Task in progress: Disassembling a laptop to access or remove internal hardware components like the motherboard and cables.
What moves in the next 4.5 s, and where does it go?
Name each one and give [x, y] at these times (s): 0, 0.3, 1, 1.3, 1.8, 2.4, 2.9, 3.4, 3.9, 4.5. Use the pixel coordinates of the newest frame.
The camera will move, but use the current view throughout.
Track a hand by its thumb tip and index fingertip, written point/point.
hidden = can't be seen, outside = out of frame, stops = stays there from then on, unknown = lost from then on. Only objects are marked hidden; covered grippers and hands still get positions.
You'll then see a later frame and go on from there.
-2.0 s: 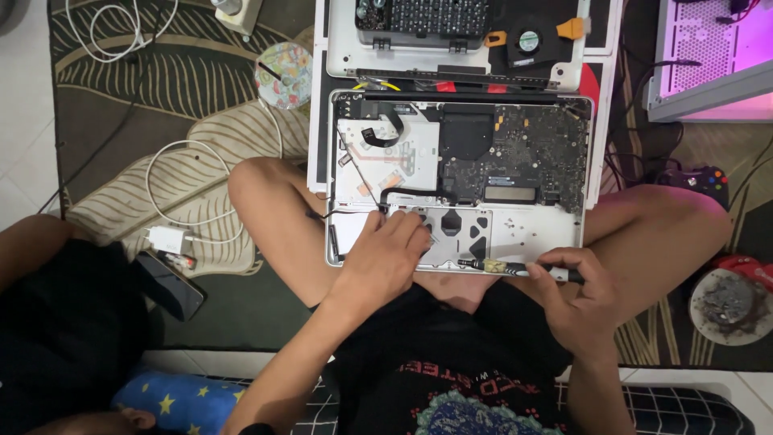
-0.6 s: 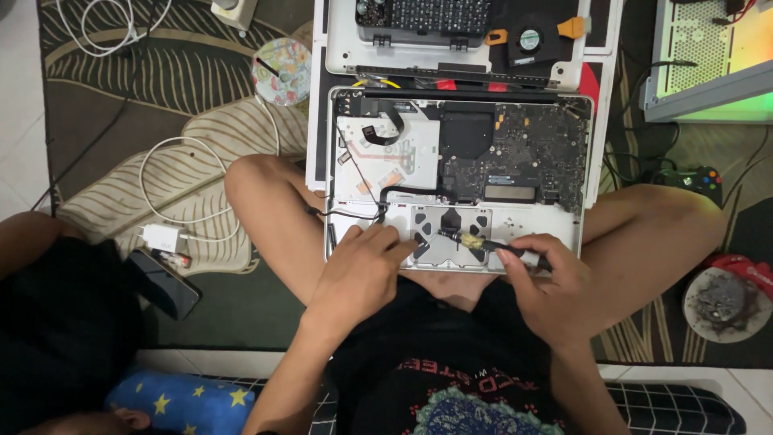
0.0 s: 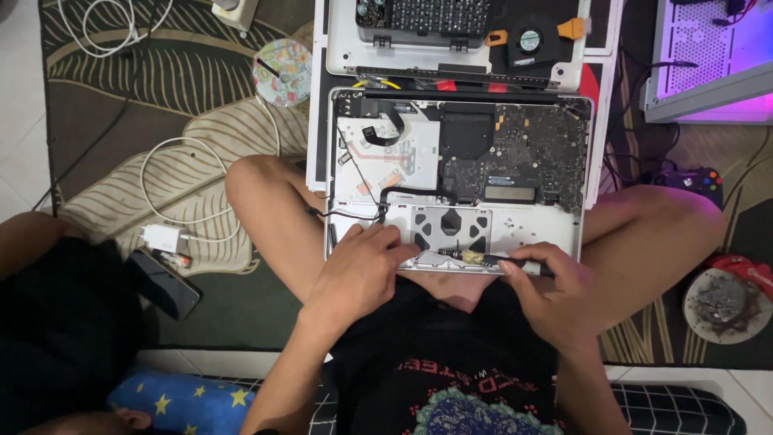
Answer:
black and silver precision screwdriver with yellowish tape: [489, 259] [509, 265] [561, 271] [563, 269] [564, 267] [557, 268] [592, 253] [599, 263] [601, 252] [667, 240]
left hand: [392, 260]/[414, 256] [409, 248]/[432, 240] [479, 255]/[494, 248] [482, 250]/[499, 243] [503, 265]/[515, 262] [502, 318]/[504, 323] [476, 381]/[477, 390] [486, 389]/[491, 387] [497, 376]/[496, 376] [514, 183]/[501, 135]
right hand: [498, 265]/[514, 256] [533, 268]/[545, 263] [594, 280]/[605, 275] [594, 275]/[607, 274] [600, 270]/[612, 269] [626, 257]/[630, 257] [641, 250]/[643, 253] [647, 256]/[648, 260] [653, 251]/[655, 255] [721, 242]/[733, 252]

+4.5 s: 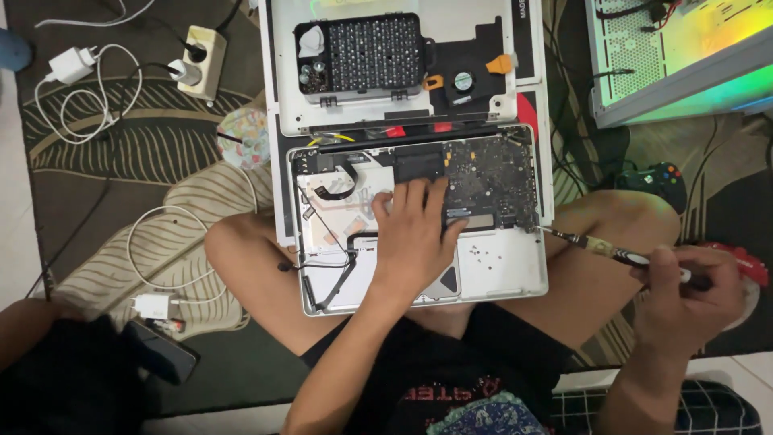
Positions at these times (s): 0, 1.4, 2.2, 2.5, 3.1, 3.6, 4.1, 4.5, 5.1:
black and silver precision screwdriver with yellowish tape: [616, 253] [576, 231] [561, 242] [560, 245] [541, 246] [523, 251] [523, 267] [517, 263] [465, 202]
left hand: [462, 218]/[442, 177] [455, 215]/[448, 183] [382, 221]/[426, 180] [378, 216]/[421, 185] [402, 214]/[418, 191] [445, 260]/[441, 251] [449, 282]/[448, 273] [438, 248]/[435, 239] [418, 222]/[410, 202]
right hand: [663, 250]/[676, 259] [609, 224]/[628, 229] [598, 235]/[594, 247] [596, 236]/[594, 248] [581, 240]/[581, 244] [564, 241]/[564, 244] [542, 253]/[533, 262] [543, 234]/[540, 247] [478, 184]/[497, 195]

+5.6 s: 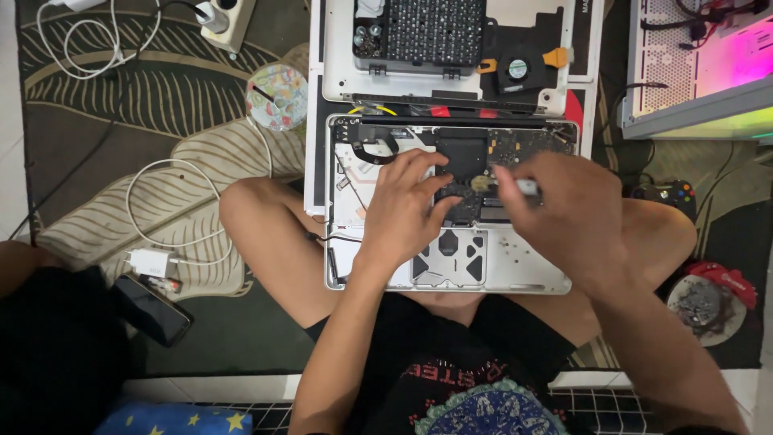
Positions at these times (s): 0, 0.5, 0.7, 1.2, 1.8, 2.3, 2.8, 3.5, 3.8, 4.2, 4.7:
black and silver precision screwdriver with yellowish tape: [498, 184] [476, 176] [473, 172] [467, 176] [468, 173] [469, 173] [471, 169] [471, 170] [468, 167] [471, 163] [464, 165]
right hand: [491, 168]/[517, 173] [476, 177]/[486, 166] [478, 177]/[481, 164] [466, 170]/[474, 154] [475, 167]/[464, 125] [483, 180]/[457, 125] [483, 176]/[465, 117] [460, 174]/[471, 132] [471, 177]/[451, 123] [473, 171]/[458, 136] [470, 180]/[458, 146]

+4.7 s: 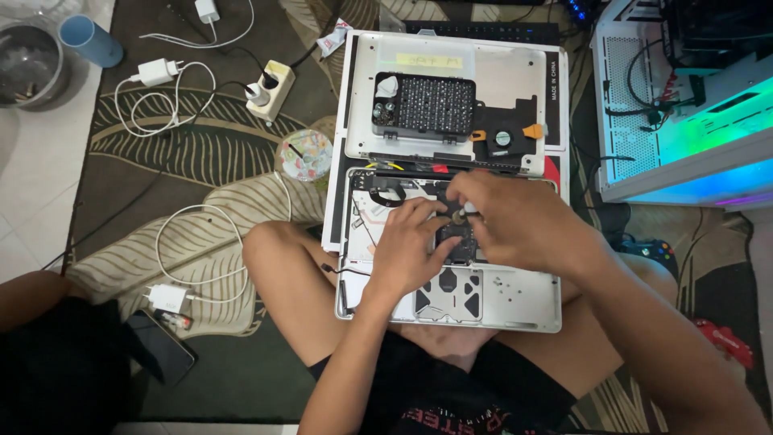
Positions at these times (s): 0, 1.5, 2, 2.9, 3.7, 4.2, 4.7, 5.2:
black and silver precision screwdriver with yellowish tape: [466, 213] [462, 210] [470, 208] [493, 207] [584, 263] [627, 271] [633, 278] [625, 283]
left hand: [457, 242]/[450, 225] [455, 241]/[447, 223] [454, 240]/[447, 223] [455, 237]/[449, 220] [503, 280]/[495, 278] [543, 289]/[537, 285] [554, 298]/[553, 290] [524, 288]/[520, 277]
right hand: [471, 224]/[460, 198] [460, 222]/[453, 184] [472, 215]/[470, 191] [512, 200]/[517, 192] [608, 255]/[608, 251] [667, 270]/[670, 271] [672, 280]/[678, 281] [664, 285]/[668, 284]

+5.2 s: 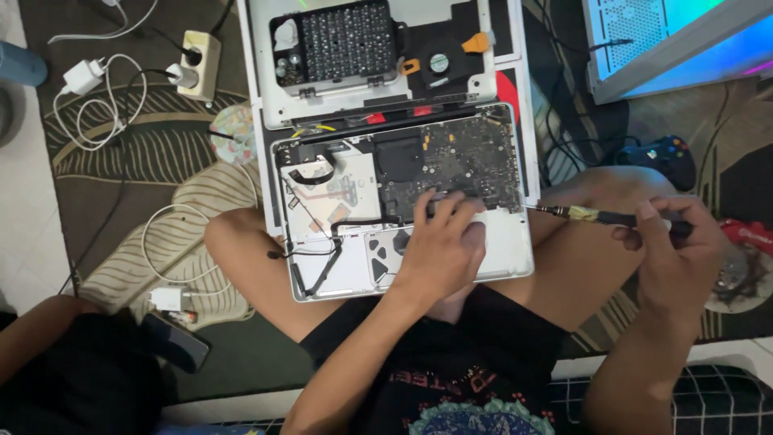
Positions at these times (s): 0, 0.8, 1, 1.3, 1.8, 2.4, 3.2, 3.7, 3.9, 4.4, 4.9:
black and silver precision screwdriver with yellowish tape: [601, 216] [544, 208] [541, 206] [540, 205] [547, 208] [548, 207] [540, 200] [540, 199] [538, 200] [526, 196] [504, 195]
left hand: [481, 243]/[475, 231] [457, 212]/[456, 194] [451, 209]/[454, 191] [452, 209]/[449, 179] [447, 208]/[450, 180] [450, 206]/[445, 181] [451, 205]/[447, 190] stops
right hand: [646, 213]/[651, 210] [569, 202]/[578, 196] [566, 197]/[577, 195] [566, 197]/[576, 196] [572, 203]/[583, 203] [572, 200]/[581, 200] [564, 190]/[578, 189] [563, 189]/[578, 191] [561, 188]/[575, 191] [544, 182]/[557, 181] [507, 191]/[520, 175]

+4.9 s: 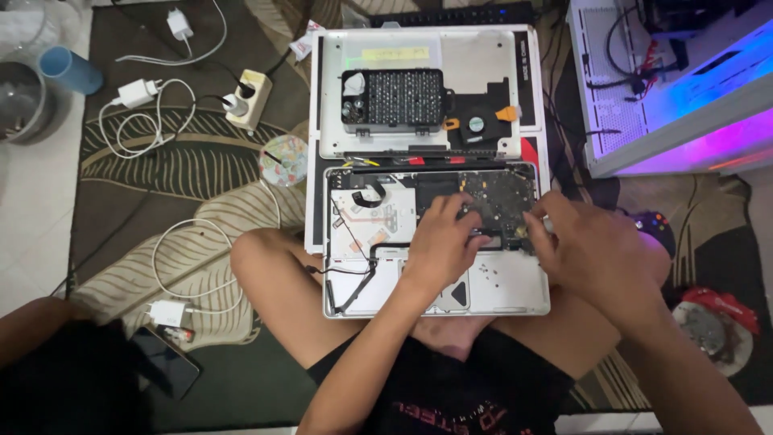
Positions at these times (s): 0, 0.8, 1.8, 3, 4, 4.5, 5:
black and silver precision screwdriver with yellowish tape: [534, 228] [550, 227] stops
left hand: [483, 239]/[477, 229] [486, 240]/[475, 231] [486, 237]/[477, 228] [487, 236]/[479, 225] [482, 239]/[491, 222] [508, 237]/[510, 233] [508, 236]/[508, 233]
right hand: [536, 225]/[549, 212] [551, 221]/[561, 213] [554, 223]/[554, 199] [537, 215]/[567, 204] [552, 221]/[552, 200] [548, 240]/[543, 211] [550, 232]/[555, 195]

